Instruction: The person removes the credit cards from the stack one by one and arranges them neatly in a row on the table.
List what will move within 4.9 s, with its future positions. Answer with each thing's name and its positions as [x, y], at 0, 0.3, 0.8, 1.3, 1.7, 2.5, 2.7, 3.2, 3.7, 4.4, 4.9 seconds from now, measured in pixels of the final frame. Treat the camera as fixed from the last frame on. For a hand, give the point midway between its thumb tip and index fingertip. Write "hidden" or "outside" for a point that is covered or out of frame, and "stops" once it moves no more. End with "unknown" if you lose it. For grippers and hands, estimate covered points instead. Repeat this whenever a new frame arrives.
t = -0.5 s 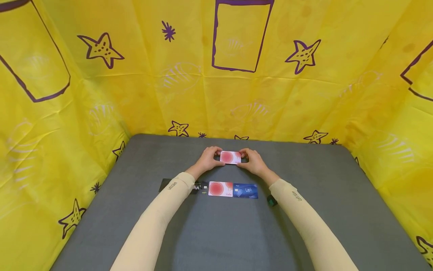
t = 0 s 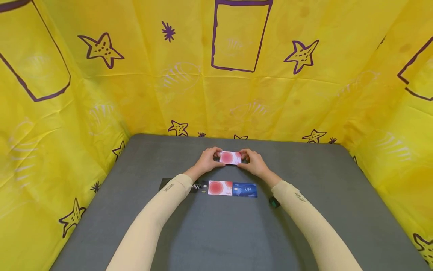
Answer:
red and white credit card: [231, 158] [231, 159] [233, 162] [236, 167] [239, 170] [244, 178] [245, 179] [249, 184] [255, 187] [266, 189] [271, 190]
left hand: [221, 159] [222, 160] [224, 163] [226, 168] [229, 171] [234, 180] [235, 181] [239, 186] [245, 189] [256, 191] [260, 193]
right hand: [237, 159] [237, 161] [239, 164] [243, 169] [246, 173] [252, 180] [253, 182] [257, 187] [263, 190] [274, 191] [278, 192]

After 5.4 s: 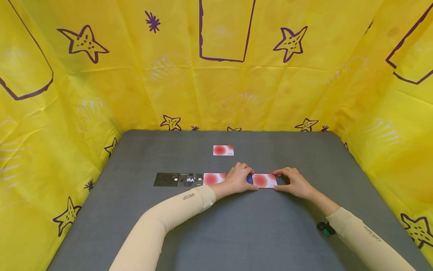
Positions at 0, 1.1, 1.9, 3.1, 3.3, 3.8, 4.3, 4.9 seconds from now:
left hand: [254, 183] [253, 183] [250, 181] [226, 172] [222, 170] [217, 167] [214, 163] [211, 159]
right hand: [272, 183] [271, 183] [265, 180] [241, 170] [237, 169] [232, 165] [230, 162] [227, 159]

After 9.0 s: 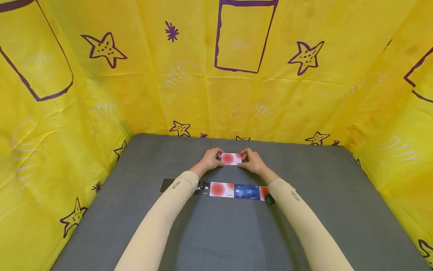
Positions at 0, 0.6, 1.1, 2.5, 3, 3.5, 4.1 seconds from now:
red and white credit card: [231, 159] [232, 158] [232, 159] [234, 168] [236, 172] [238, 176] [243, 183]
left hand: [222, 159] [222, 159] [222, 160] [223, 170] [226, 174] [228, 178] [233, 186]
right hand: [238, 160] [238, 160] [239, 161] [241, 170] [244, 175] [246, 179] [252, 187]

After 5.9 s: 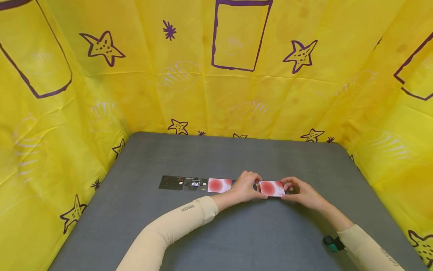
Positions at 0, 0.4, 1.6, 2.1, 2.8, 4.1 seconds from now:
red and white credit card: [272, 188] [279, 189] [293, 190] stops
left hand: [263, 191] [269, 191] [284, 194] [286, 193] [285, 193] [276, 189]
right hand: [281, 191] [287, 191] [302, 193] [304, 193] [303, 193] [287, 182]

